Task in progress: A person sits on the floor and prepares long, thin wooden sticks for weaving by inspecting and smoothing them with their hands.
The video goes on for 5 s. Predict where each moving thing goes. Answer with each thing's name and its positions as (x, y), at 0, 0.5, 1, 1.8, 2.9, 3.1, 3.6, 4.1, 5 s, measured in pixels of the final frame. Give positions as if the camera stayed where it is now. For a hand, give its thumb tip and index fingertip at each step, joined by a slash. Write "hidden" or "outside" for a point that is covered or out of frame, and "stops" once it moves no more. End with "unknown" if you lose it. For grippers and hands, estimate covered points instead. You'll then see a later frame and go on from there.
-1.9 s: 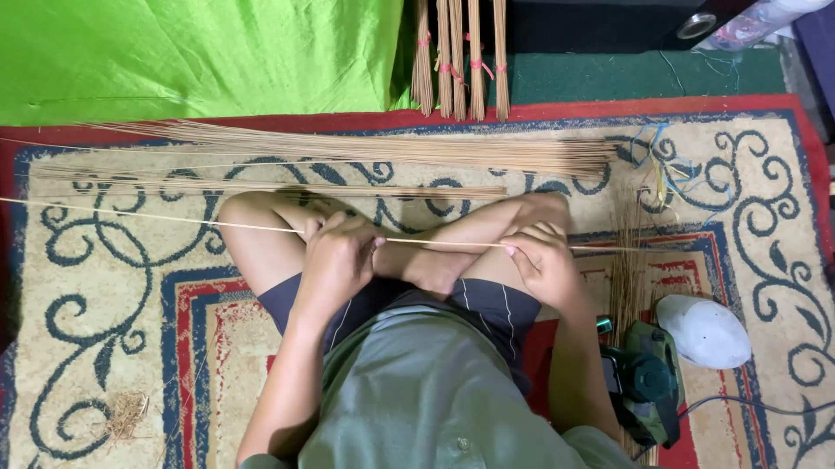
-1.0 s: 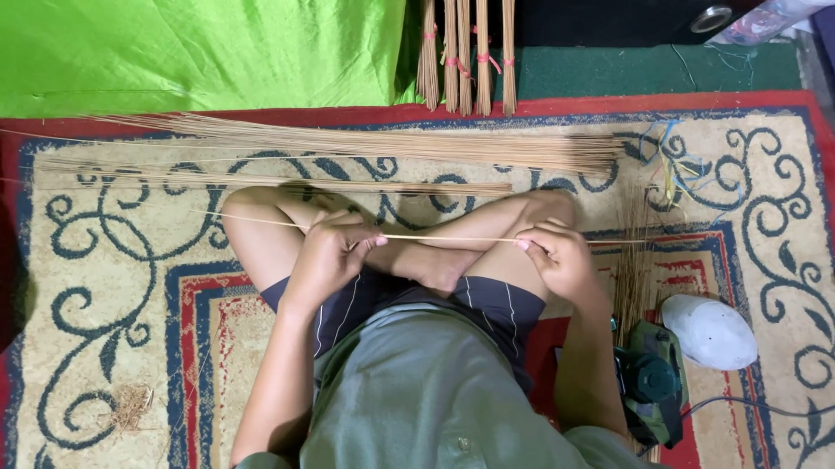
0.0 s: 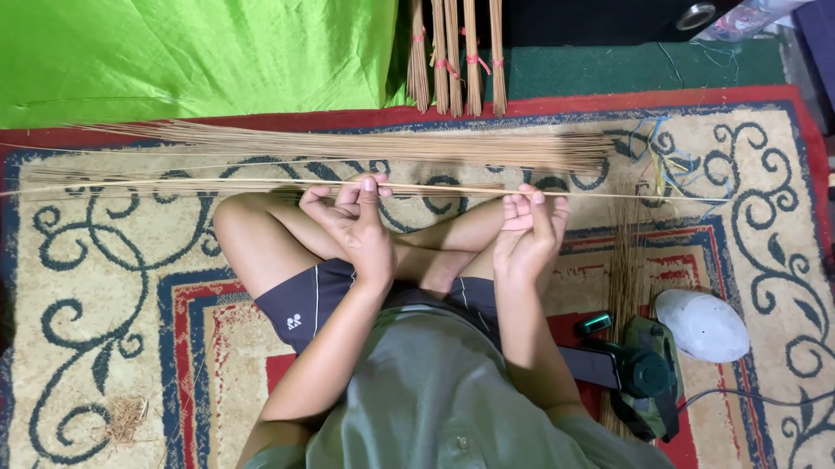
long thin wooden stick: (389, 185) (432, 196) (415, 202) (418, 215) (406, 218) (409, 225) (412, 225) (423, 236) (422, 226)
left hand: (365, 182)/(330, 188) (365, 165)/(370, 157) (362, 185)/(369, 178) (411, 210)/(413, 207) (336, 198)/(359, 204) (319, 198)/(345, 217) (345, 202)/(371, 216) (331, 212)/(369, 227) (361, 209)/(401, 218)
right hand: (540, 196)/(554, 200) (536, 233)/(522, 223) (547, 215)/(533, 213) (506, 216)/(494, 212) (551, 215)/(541, 213) (549, 217)/(540, 214) (520, 218)/(510, 215) (527, 217)/(510, 224) (542, 221)/(523, 223)

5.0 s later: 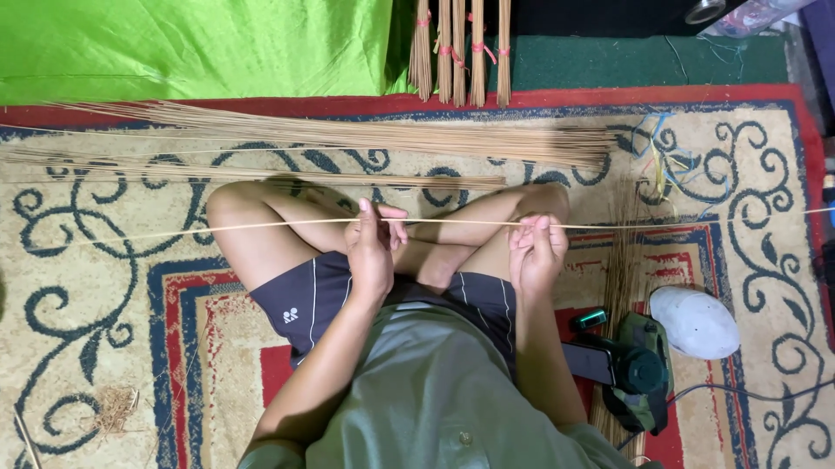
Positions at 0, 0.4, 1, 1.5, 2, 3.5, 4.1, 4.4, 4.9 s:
long thin wooden stick: (424, 220) (423, 228) (419, 222) (417, 223) (411, 228) (412, 217) (407, 218) stops
left hand: (362, 202)/(402, 212) (363, 204)/(395, 219) (398, 211)/(418, 215) (397, 209)/(412, 217) (366, 209)/(405, 223) (380, 209)/(401, 212) (381, 203)/(400, 211) (378, 203)/(397, 210) (369, 204)/(393, 213)
right hand: (546, 218)/(527, 219) (536, 224)/(521, 228) (554, 223)/(534, 227) (549, 224)/(537, 222) (554, 215)/(534, 217) (547, 211)/(531, 209) (531, 208)/(515, 206) (533, 206)/(518, 221) (545, 210)/(521, 213)

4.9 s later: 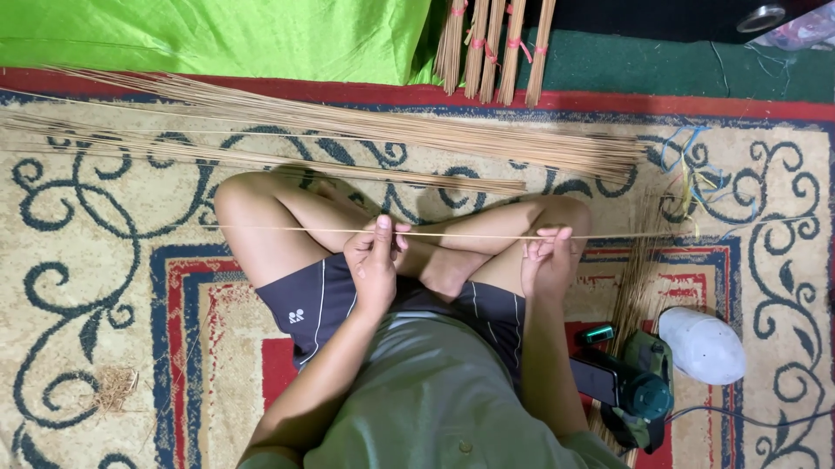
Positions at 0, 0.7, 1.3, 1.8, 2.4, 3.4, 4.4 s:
long thin wooden stick: (420, 234) (420, 241) (418, 214) (415, 231) (408, 225) (400, 222) (393, 224)
left hand: (386, 217)/(410, 227) (430, 225)/(445, 236) (413, 209)/(426, 207) (444, 226)/(454, 221) (415, 215)/(426, 214) (410, 217)/(414, 215) (444, 225)/(448, 220)
right hand: (568, 230)/(541, 230) (517, 234)/(510, 236) (520, 226)/(510, 222) (516, 233)/(502, 233) (539, 227)/(532, 226) (569, 226)/(556, 223) (558, 230)/(545, 226)

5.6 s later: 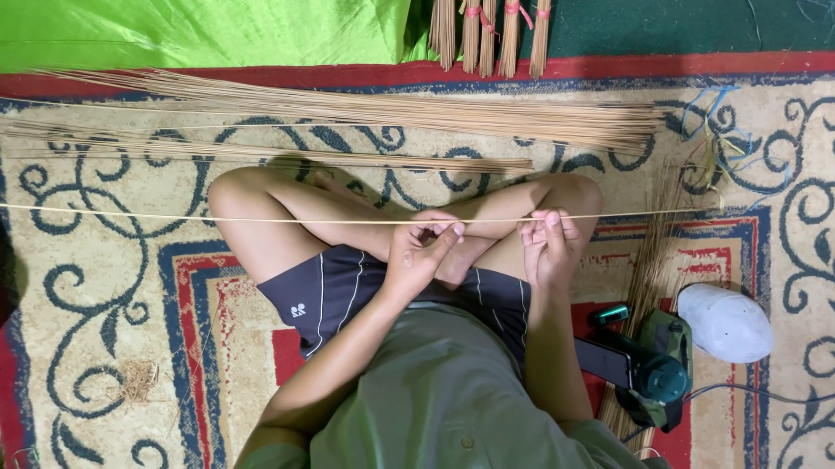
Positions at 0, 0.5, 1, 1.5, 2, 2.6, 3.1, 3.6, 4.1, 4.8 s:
long thin wooden stick: (378, 221) (378, 223) (376, 205) (377, 213) (377, 217) (377, 218) (376, 216) (377, 225) (377, 207) (375, 204)
left hand: (466, 227)/(467, 222) (461, 228)/(463, 222) (441, 217)/(434, 231) (452, 224)/(452, 228) (475, 231)/(477, 225) (474, 233)/(476, 230) (459, 232)/(462, 229) (476, 226)/(478, 232) (434, 219)/(438, 215) (381, 207)/(379, 191)
right hand: (553, 215)/(537, 213) (549, 219)/(537, 217) (537, 226)/(520, 223) (543, 219)/(528, 216) (535, 225)/(518, 221) (539, 224)/(522, 220) (544, 224)/(527, 220) (540, 226)/(523, 222) (549, 221)/(533, 219) (572, 222)/(555, 218)

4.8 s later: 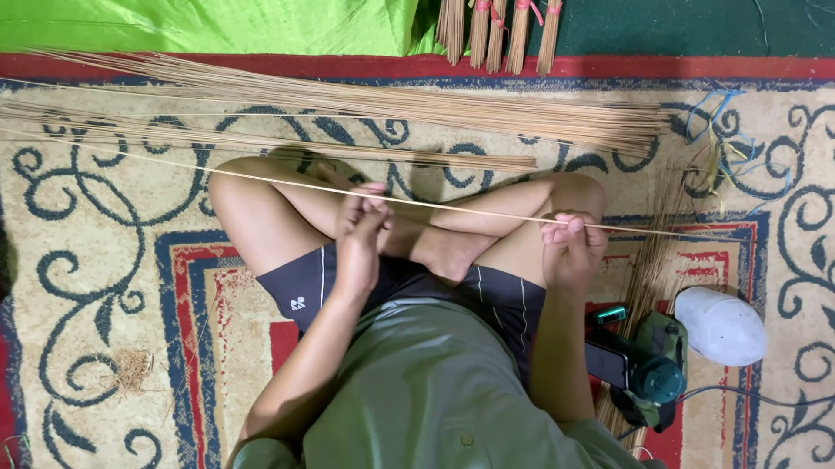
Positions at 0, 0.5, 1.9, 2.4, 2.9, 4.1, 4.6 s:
long thin wooden stick: (378, 198) (378, 202) (376, 211) (375, 208) (375, 211) (353, 168) (330, 135)
left hand: (384, 202)/(383, 186) (455, 216)/(449, 223) (450, 222)/(450, 221) (441, 233)/(446, 223) (444, 219)/(454, 230) (315, 163)/(323, 163) (307, 127)/(243, 136)
right hand: (576, 222)/(559, 218) (554, 222)/(538, 219) (554, 224)/(538, 220) (563, 222)/(547, 220) (556, 225)/(540, 222) (596, 175)/(586, 168) (580, 172)/(589, 167)

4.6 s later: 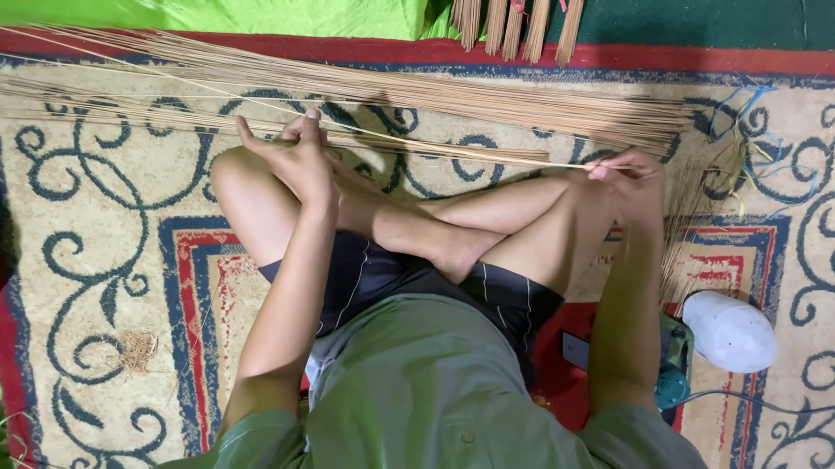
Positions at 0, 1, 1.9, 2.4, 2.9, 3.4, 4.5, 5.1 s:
long thin wooden stick: hidden hidden hidden hidden hidden hidden (381, 145) (383, 184)
left hand: (309, 115)/(242, 122) (342, 135)/(332, 135) (364, 148)/(368, 133) (378, 149)/(372, 128) (387, 116)/(394, 98) (392, 112)/(397, 100) (372, 132)/(345, 141) (364, 182)/(369, 185)
right hand: (594, 170)/(604, 166) (521, 151)/(515, 152) (515, 158)/(512, 151) (511, 150)/(515, 142) (518, 121)/(518, 115) (517, 117)/(513, 111) (537, 149)/(541, 146) (564, 201)/(561, 193)

